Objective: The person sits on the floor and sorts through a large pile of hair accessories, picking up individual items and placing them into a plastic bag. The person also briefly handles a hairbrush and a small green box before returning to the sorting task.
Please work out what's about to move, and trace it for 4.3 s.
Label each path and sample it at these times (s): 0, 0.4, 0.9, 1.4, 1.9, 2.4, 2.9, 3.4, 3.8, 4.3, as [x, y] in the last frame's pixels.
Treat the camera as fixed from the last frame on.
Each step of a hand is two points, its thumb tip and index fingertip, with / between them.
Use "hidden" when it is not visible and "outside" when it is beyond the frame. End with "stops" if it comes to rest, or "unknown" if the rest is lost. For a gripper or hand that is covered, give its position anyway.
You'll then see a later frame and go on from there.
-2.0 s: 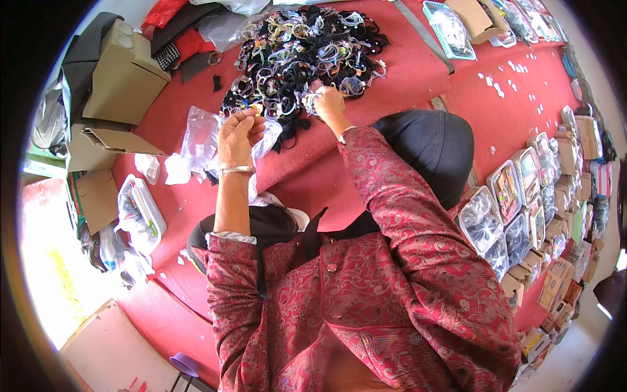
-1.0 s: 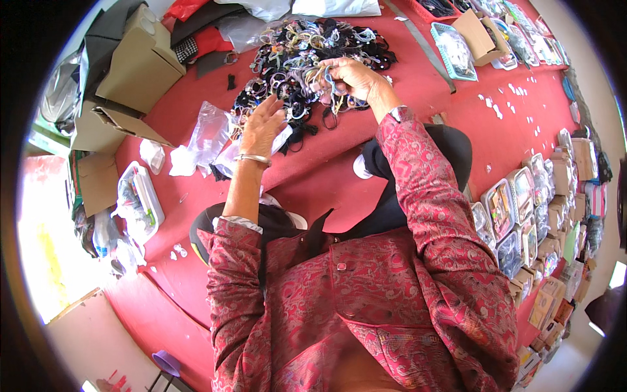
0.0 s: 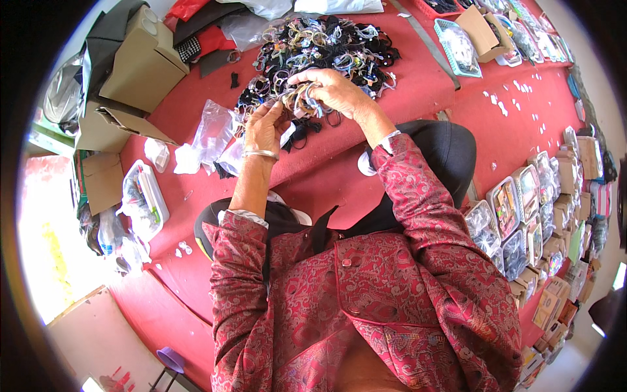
translucent plastic bag: [233, 155] [233, 155] [233, 155] [253, 150] [241, 143] [236, 153] [237, 151] [231, 143] [243, 140] [243, 140]
bunch of multicolored hair ties: [302, 100] [291, 121] [320, 100] [291, 141] [275, 132] [254, 151] [252, 149] hidden hidden hidden
left hand: [277, 102]/[281, 100] [276, 113]/[285, 112] [231, 113]/[211, 104] [270, 186]/[251, 157] [215, 148]/[217, 143] [210, 159]/[207, 154] [203, 164]/[198, 156] [193, 164]/[195, 166] [200, 146]/[188, 132] [308, 161]/[306, 152]
right hand: [310, 92]/[293, 85] [291, 116]/[286, 112] [311, 92]/[308, 94] [282, 135]/[280, 140] [264, 121]/[262, 129] [245, 149]/[242, 152] [264, 142]/[265, 139] [253, 124]/[259, 123] [304, 73]/[303, 80] [357, 83]/[360, 88]

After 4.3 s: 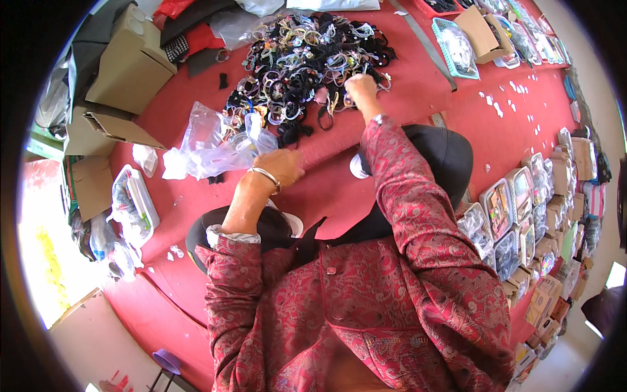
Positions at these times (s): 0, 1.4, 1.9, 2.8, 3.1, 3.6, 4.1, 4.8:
bunch of yellow and beige hair ties: hidden hidden hidden [260, 124] [252, 125] [253, 126] [246, 124] [246, 121]
left hand: [296, 171]/[294, 162] [284, 154]/[279, 150] [279, 151]/[273, 143] [253, 110]/[258, 125] [240, 111]/[247, 122] [239, 110]/[251, 116] [237, 113]/[246, 109] [235, 110]/[244, 106]
right hand: [346, 85]/[349, 89] [335, 93]/[341, 97] [344, 68]/[341, 75] [309, 57]/[308, 60] [311, 53]/[306, 42] [325, 92]/[321, 89] [301, 60]/[297, 60] [341, 86]/[340, 81]

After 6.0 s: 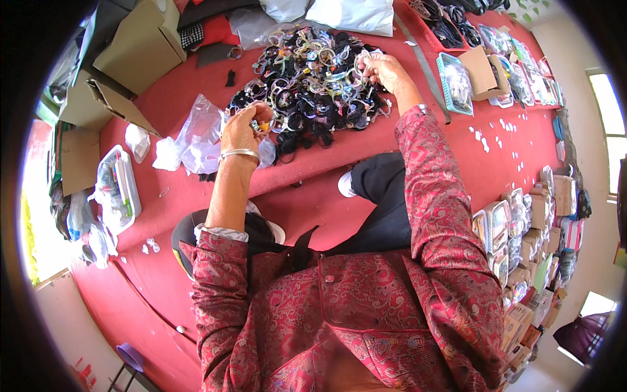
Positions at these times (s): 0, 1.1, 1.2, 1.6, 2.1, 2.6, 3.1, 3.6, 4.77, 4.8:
bunch of yellow and beige hair ties: [262, 122] [289, 122] [284, 123] [270, 127] [271, 122] [271, 120] [268, 121] [270, 120] [277, 115] [277, 116]
bunch of pale lilac hair ties: hidden hidden hidden [311, 94] [373, 90] [374, 81] [345, 86] [370, 72] [357, 82] [355, 80]
left hand: [252, 106]/[262, 105] [282, 109]/[288, 110] [275, 108]/[282, 112] [268, 111]/[273, 119] [261, 112]/[271, 115] [263, 110]/[272, 106] [261, 113]/[269, 111] [262, 112]/[270, 110] [260, 104]/[283, 104] [261, 104]/[283, 103]
right hand: [364, 62]/[360, 66] [292, 101]/[290, 98] [289, 104]/[288, 101] [312, 101]/[314, 107] [376, 94]/[375, 89] [372, 77]/[374, 83] [345, 94]/[344, 90] [370, 70]/[368, 70] [357, 84]/[361, 87] [356, 82]/[360, 85]

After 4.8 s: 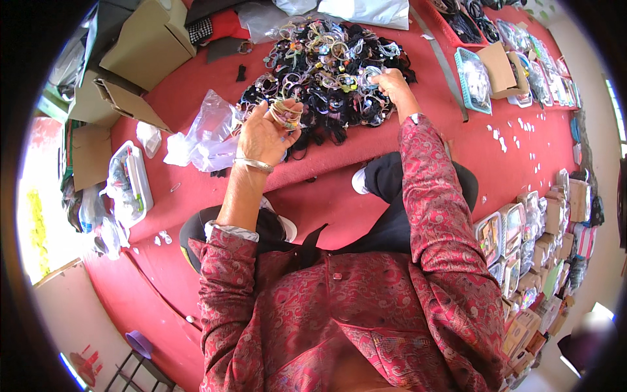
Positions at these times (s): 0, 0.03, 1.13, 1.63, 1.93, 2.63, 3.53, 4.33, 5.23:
translucent plastic bag: [216, 154] [216, 154] [216, 154] [216, 154] [216, 154] [216, 154] [242, 147] [232, 147] [225, 144]
bunch of yellow and beige hair ties: [285, 114] [284, 114] [286, 112] [295, 97] [287, 106] [292, 97] [267, 104] [258, 144] [234, 140]
bunch of pale lilac hair ties: [370, 76] [368, 75] [292, 101] [299, 87] [292, 89] hidden hidden hidden hidden
left hand: [266, 102]/[290, 102] [268, 103]/[290, 101] [264, 106]/[302, 108] [261, 115]/[284, 107] [268, 113]/[262, 98] [213, 146]/[196, 134] [199, 132]/[193, 137] [201, 132]/[210, 138] [208, 134]/[216, 131]
right hand: [370, 79]/[375, 82] [369, 76]/[373, 80] [296, 121]/[301, 105] [296, 105]/[303, 102] [294, 109]/[291, 101] [301, 91]/[295, 94] [274, 100]/[265, 100] [259, 139]/[254, 141] [242, 131]/[239, 129]

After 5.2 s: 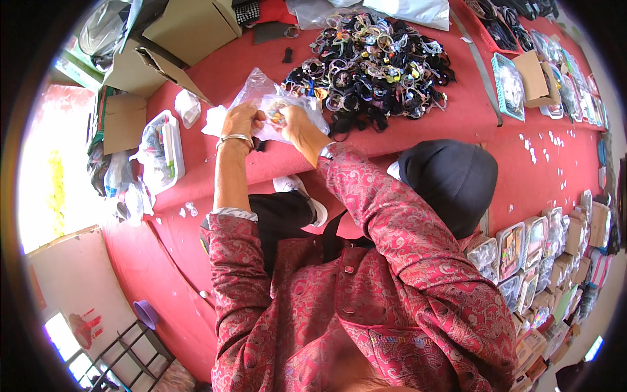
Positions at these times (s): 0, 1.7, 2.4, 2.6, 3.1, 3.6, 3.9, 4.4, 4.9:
translucent plastic bag: [272, 114] [290, 115] stops
black pom-pom hair tie: hidden hidden hidden hidden [375, 82] [375, 60] [353, 75] [326, 81] [331, 71]
left hand: [257, 102]/[264, 101] [231, 93]/[211, 81] [351, 184]/[349, 182] [346, 178]/[344, 176] [346, 173]/[345, 173] [349, 103]/[350, 95] [299, 82]/[302, 79] [303, 79]/[308, 84] [263, 84]/[261, 82]
right hand: [287, 108]/[284, 106] [387, 62]/[388, 68] [345, 126]/[342, 124] [346, 124]/[344, 118] [385, 88]/[378, 82] [391, 67]/[378, 60] [371, 73]/[361, 71] [329, 88]/[338, 75] [337, 70]/[335, 76]

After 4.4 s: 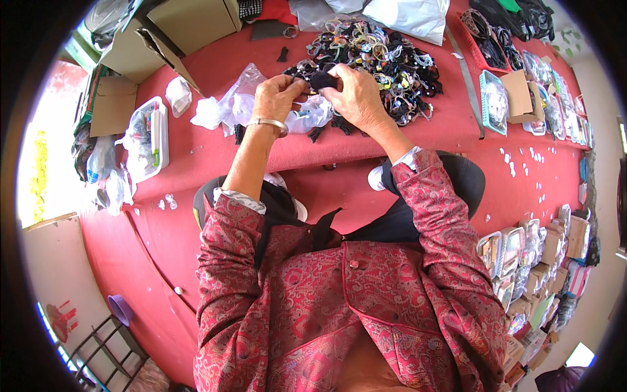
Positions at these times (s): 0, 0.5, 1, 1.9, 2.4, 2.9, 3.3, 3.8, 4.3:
translucent plastic bag: [302, 117] [302, 117] [278, 114] [293, 106] [272, 111] [290, 119] [297, 110] stops
black pom-pom hair tie: [321, 81] [327, 73] [292, 78] [267, 100] [265, 113] hidden hidden hidden hidden
left hand: [301, 78]/[304, 83] [261, 79]/[259, 76] [240, 106]/[235, 108] [247, 101]/[240, 106] [243, 99]/[236, 95] [244, 106]/[237, 104] [259, 80]/[250, 84] [315, 137]/[303, 136] [317, 162]/[311, 158]
right hand: [324, 89]/[334, 77] [334, 72]/[330, 78] [306, 71]/[294, 75] [267, 104]/[274, 106] [279, 116]/[285, 113] [306, 107]/[306, 104] [369, 101]/[368, 108] [343, 132]/[349, 128] [363, 109]/[361, 110]

